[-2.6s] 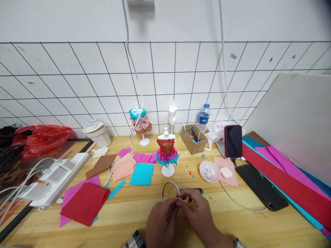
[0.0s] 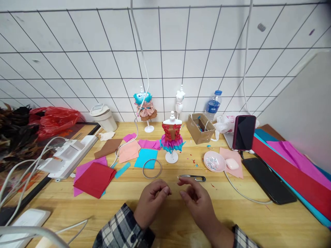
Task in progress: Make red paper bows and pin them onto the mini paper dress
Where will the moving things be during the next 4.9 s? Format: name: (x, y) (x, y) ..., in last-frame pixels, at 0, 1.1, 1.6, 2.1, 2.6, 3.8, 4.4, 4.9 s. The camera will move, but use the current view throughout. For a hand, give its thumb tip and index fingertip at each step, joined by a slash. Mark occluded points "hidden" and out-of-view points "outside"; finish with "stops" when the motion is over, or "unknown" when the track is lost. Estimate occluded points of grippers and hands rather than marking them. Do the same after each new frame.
tiny red paper bow: (169, 193) (175, 201) (175, 191) (176, 194) stops
left hand: (169, 188)/(170, 197) (175, 200)/(177, 205) (173, 194)/(178, 193) (174, 197)/(178, 198) (172, 195)/(174, 198) (174, 198)/(177, 201) (172, 195)/(173, 201) (172, 195)/(177, 198)
right hand: (181, 192)/(177, 183) (176, 198)/(177, 189) (181, 195)/(176, 191) (181, 196)/(176, 195) (178, 197)/(173, 195) (180, 197)/(175, 196) (177, 197)/(173, 197) (179, 196)/(174, 194)

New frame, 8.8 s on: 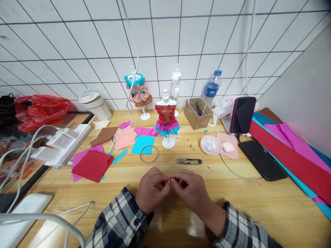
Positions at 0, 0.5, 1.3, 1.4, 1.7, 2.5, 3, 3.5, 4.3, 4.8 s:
left hand: (168, 180)/(170, 185) (167, 179)/(169, 184) (171, 180)/(171, 185) (171, 181)/(170, 186) (168, 179)/(169, 184) (170, 181)/(170, 186) (170, 180)/(170, 185) (171, 182)/(175, 182) (173, 189)/(180, 187) (170, 190)/(174, 193)
right hand: (174, 181)/(170, 180) (176, 179)/(171, 175) (176, 182)/(176, 183) (175, 182)/(176, 184) (174, 179)/(171, 180) (175, 180)/(176, 184) (173, 179)/(173, 182) (175, 174)/(176, 177) (207, 111)/(205, 109) (203, 109)/(202, 105)

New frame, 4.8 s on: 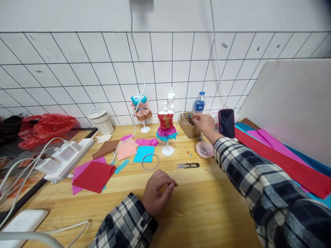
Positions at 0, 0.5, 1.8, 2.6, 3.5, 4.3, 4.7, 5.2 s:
left hand: (173, 185)/(177, 189) (172, 181)/(177, 180) (176, 182)/(171, 181) (175, 181)/(172, 179) (177, 186)/(170, 190) (172, 177)/(173, 184) (173, 176)/(175, 184) (175, 180)/(175, 187)
right hand: (195, 119)/(194, 117) (197, 120)/(195, 117) (206, 153)/(206, 153) (207, 149)/(204, 145) (210, 150)/(208, 149) (206, 145)/(205, 146) (180, 176)/(179, 177) (178, 181)/(180, 181)

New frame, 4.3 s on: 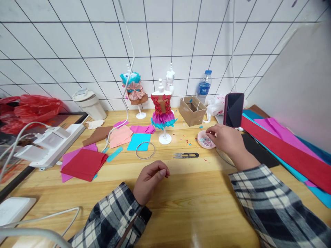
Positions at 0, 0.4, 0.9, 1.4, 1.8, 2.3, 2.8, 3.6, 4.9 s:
tiny red paper bow: hidden hidden hidden (175, 177) (176, 175) (170, 170) (175, 170) (174, 170) (173, 173)
left hand: (167, 170)/(168, 177) (168, 169)/(170, 177) (170, 173)/(170, 180) (174, 176)/(174, 182) (173, 177)/(174, 181) (173, 173)/(174, 170) (173, 173)/(173, 175) (173, 174)/(174, 174) (172, 174)/(173, 172)
right hand: (208, 135)/(207, 135) (176, 169)/(175, 170) (174, 174)/(176, 174) (176, 177)/(178, 177) (176, 176)/(180, 176) (177, 167)/(179, 168) (176, 169)/(175, 171) (174, 171)/(174, 171) (179, 169)/(178, 172)

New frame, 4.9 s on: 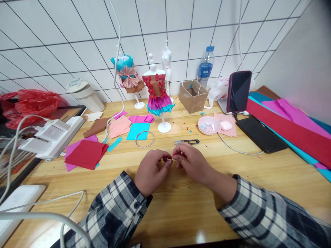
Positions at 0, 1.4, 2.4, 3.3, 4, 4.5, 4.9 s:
mini mannequin in red, magenta and blue paper dress: (158, 94) (158, 94) (159, 95) (164, 101) stops
tiny red paper bow: (171, 160) (171, 158) (173, 129) (170, 80) stops
pearl-headed pin: (172, 159) (171, 158) (173, 129) (171, 79) stops
left hand: (170, 161)/(171, 159) (171, 157)/(172, 160) (169, 122)/(167, 122) (168, 126)/(168, 129) stops
right hand: (176, 156)/(175, 158) (174, 160)/(171, 159) (175, 129)/(173, 129) (175, 74)/(171, 76) (175, 77)/(171, 79) (175, 78)/(172, 81) (178, 78)/(170, 77)

